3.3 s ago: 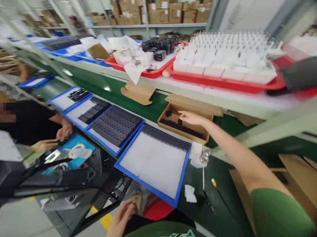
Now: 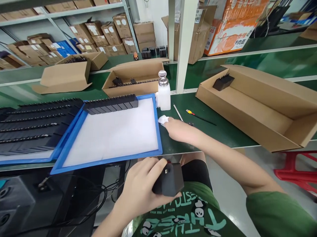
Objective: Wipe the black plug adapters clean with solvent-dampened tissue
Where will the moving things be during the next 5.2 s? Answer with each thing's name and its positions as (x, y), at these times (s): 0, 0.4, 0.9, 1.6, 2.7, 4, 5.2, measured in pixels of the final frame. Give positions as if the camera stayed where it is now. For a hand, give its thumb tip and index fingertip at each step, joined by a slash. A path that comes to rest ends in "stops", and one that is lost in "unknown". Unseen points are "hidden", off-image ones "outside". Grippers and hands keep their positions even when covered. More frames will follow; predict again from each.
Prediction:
black plug adapter: (190, 131) (191, 131) (197, 140) (182, 150) (186, 149) (186, 152) (189, 150)
black plug adapter: (171, 179) (185, 151) hidden hidden hidden hidden hidden
left hand: (179, 188)/(168, 164) (185, 159)/(183, 140) (192, 144)/(185, 117) (182, 153)/(176, 125) (186, 156)/(179, 126) (186, 154)/(182, 129) (171, 129)/(181, 118)
right hand: (164, 131)/(164, 129) (189, 135)/(189, 119) (193, 144)/(196, 113) (177, 163)/(189, 122) (180, 164)/(190, 131) (189, 160)/(189, 164) (194, 143)/(186, 126)

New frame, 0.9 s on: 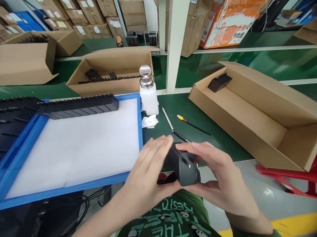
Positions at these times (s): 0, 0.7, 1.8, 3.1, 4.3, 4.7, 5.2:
black plug adapter: (187, 168) (166, 187) (172, 184) (173, 185) (176, 182) (199, 167) (209, 114)
left hand: (181, 176)/(172, 139) (166, 195)/(157, 161) (172, 198)/(162, 160) (171, 198)/(165, 169) (148, 172)/(164, 156) (141, 159)/(147, 140) (138, 162)/(141, 145)
right hand: (182, 181)/(188, 146) (157, 221)/(175, 171) (161, 225)/(177, 184) (175, 205)/(174, 226) (183, 182)/(174, 155) (203, 175)/(191, 142) unknown

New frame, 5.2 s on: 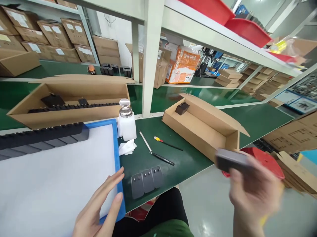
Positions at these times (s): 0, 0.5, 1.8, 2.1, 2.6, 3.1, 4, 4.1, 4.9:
black plug adapter: (179, 134) (180, 114) hidden hidden hidden hidden hidden hidden hidden
crumpled white tissue: (127, 147) (127, 147) (127, 147) (127, 147) (127, 147) (127, 147) (130, 152) (145, 150) (139, 186)
left hand: (119, 198)/(122, 176) (129, 199)/(134, 181) (141, 200)/(134, 168) (146, 203)/(138, 166) (142, 196)/(139, 176) (141, 196)/(138, 177) (141, 196)/(134, 169) (145, 200)/(136, 170) (131, 199)/(138, 180)

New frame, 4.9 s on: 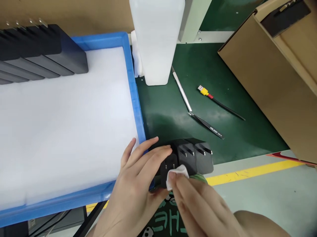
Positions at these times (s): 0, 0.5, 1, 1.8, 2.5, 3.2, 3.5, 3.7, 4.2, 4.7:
black plug adapter: (168, 169) (168, 171) (168, 169) (173, 168) (171, 164) (178, 207) (180, 209) (173, 173) (133, 194) outside
black plug adapter: (187, 157) (187, 157) (187, 157) (187, 157) (187, 157) (204, 204) (208, 213) (194, 174) (191, 183) (191, 183)
black plug adapter: (204, 157) (204, 157) (204, 157) (204, 157) (204, 157) (232, 205) (238, 218) (213, 176) (213, 187) (213, 187)
crumpled white tissue: (177, 175) (177, 163) (180, 179) (184, 161) (266, 147) (237, 129) (237, 129) (237, 129) (243, 119) hidden
left hand: (160, 170)/(171, 153) (160, 171)/(171, 154) (162, 171)/(171, 154) (176, 163)/(185, 145) (182, 172)/(176, 133) (185, 191)/(194, 177) (187, 194)/(196, 178) (181, 177)/(182, 158) (166, 191)/(124, 154) (163, 231)/(114, 223)
right hand: (186, 192)/(168, 170) (185, 182)/(175, 168) (193, 196)/(176, 181) (198, 183)/(186, 165) (251, 153)/(244, 146) (206, 199)/(213, 181) (204, 202)/(212, 183) (194, 182)/(197, 152) (246, 116)/(233, 114) unknown

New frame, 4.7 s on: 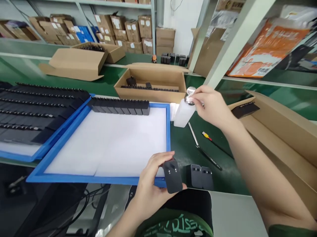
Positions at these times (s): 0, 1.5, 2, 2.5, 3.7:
black plug adapter: (172, 176) (192, 200) (199, 210) (190, 203) (175, 197)
crumpled white tissue: (191, 99) (200, 184) (205, 193) (239, 147) (190, 98)
left hand: (183, 185)/(173, 159) (207, 222)/(197, 177) outside/(205, 190) (207, 233)/(199, 182) (191, 217)/(178, 175)
right hand: (193, 98)/(187, 103) (220, 197)/(203, 184) (224, 234)/(215, 202) (239, 152)/(232, 148) (199, 98)/(189, 103)

